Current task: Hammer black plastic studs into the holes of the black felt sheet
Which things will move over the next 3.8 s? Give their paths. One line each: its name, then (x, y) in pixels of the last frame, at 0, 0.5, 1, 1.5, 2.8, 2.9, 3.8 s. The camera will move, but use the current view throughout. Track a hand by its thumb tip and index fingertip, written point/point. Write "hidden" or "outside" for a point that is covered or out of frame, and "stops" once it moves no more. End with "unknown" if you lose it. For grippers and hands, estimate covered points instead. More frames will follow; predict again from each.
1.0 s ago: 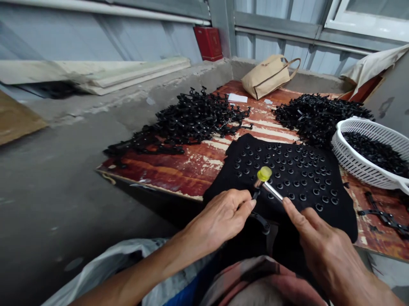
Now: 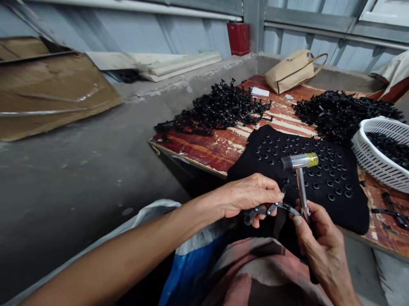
small mallet with yellow and black tips: (302, 188) (327, 220) (310, 202) (294, 184) outside outside outside
black plastic scissor linkage: (272, 209) (246, 217) (229, 180) (254, 186) hidden hidden hidden
black plastic scissor linkage: (393, 212) (393, 212) (393, 212) (393, 212) (393, 212) (393, 212) (397, 232)
left hand: (299, 200)/(278, 208) (257, 206)/(253, 213) (235, 171)/(234, 183) (252, 178)/(241, 188) unknown
right hand: (297, 216)/(296, 207) (322, 246)/(316, 230) unknown

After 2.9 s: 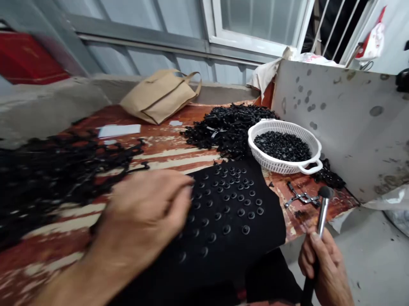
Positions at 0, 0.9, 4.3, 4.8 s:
small mallet with yellow and black tips: (321, 220) (326, 216) hidden (222, 248)
black plastic scissor linkage: (302, 199) (298, 231) (151, 274) (149, 275)
left hand: (180, 189)/(187, 188) (280, 248)/(290, 238) (163, 266)/(138, 280) (160, 270)/(135, 284)

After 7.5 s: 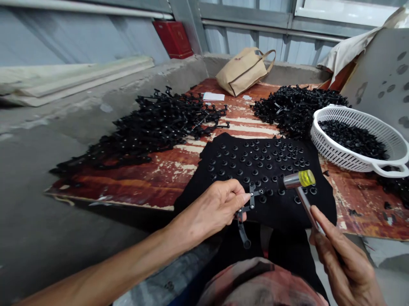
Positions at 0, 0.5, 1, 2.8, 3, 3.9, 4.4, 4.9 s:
small mallet with yellow and black tips: (305, 204) (308, 210) (303, 212) (290, 205) (292, 206) (272, 210) (285, 184) (309, 204)
black plastic scissor linkage: (246, 209) (248, 214) (248, 215) (247, 215) (247, 218) (247, 247) (270, 227) (252, 196)
left hand: (253, 198)/(244, 208) (258, 199)/(245, 211) (258, 199)/(245, 213) (256, 200)/(244, 211) (256, 200)/(245, 211) (256, 241)/(259, 241) (262, 227)/(262, 244) (250, 190)/(238, 205)
right hand: (321, 245)/(317, 213) (322, 249)/(318, 219) (320, 251)/(313, 219) (319, 254)/(301, 217) (315, 250)/(297, 215) (272, 239)/(268, 243) (277, 210)/(274, 212) (297, 225)/(295, 228)

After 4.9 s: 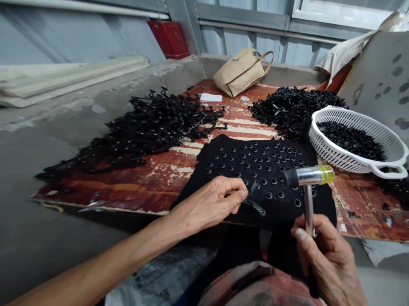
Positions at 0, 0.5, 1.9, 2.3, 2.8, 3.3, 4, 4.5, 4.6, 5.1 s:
small mallet with yellow and black tips: (309, 207) (306, 210) (271, 185) (279, 184) (297, 193) (303, 186) (322, 207) (319, 210) (318, 210) (302, 205)
black plastic scissor linkage: (251, 200) (251, 199) (248, 201) (250, 200) (244, 220) (245, 227) (249, 224) stops
left hand: (249, 194)/(236, 209) (249, 192)/(235, 206) (247, 196)/(234, 209) (246, 198)/(236, 210) (262, 207)/(250, 212) (264, 204)/(253, 213) (264, 201)/(255, 208) stops
right hand: (297, 228)/(295, 231) (297, 231)/(294, 233) (308, 225)/(284, 192) (308, 227)/(286, 192) (294, 219)/(286, 214) (298, 210)/(292, 206) (319, 231)/(309, 225) (316, 233)/(306, 226) (316, 233)/(305, 227) (319, 246)/(313, 210)

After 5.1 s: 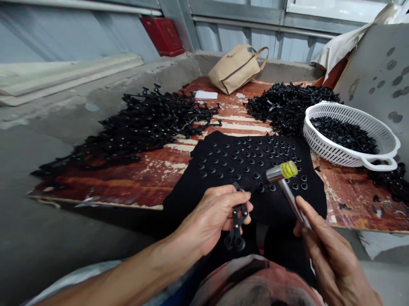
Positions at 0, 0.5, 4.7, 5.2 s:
small mallet with yellow and black tips: (291, 197) (293, 187) hidden hidden
left hand: (253, 195)/(245, 203) (252, 196)/(245, 204) (257, 125)/(262, 127) (258, 110)/(258, 114)

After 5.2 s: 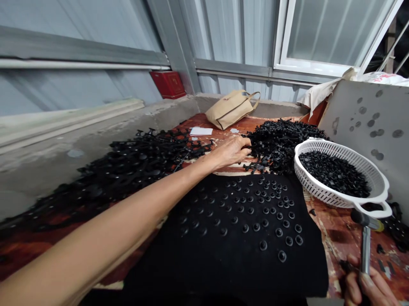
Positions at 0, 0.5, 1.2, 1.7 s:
small mallet with yellow and black tips: hidden hidden (282, 276) outside
left hand: (249, 152)/(249, 155) (266, 257)/(274, 270) (224, 280)/(220, 271) outside

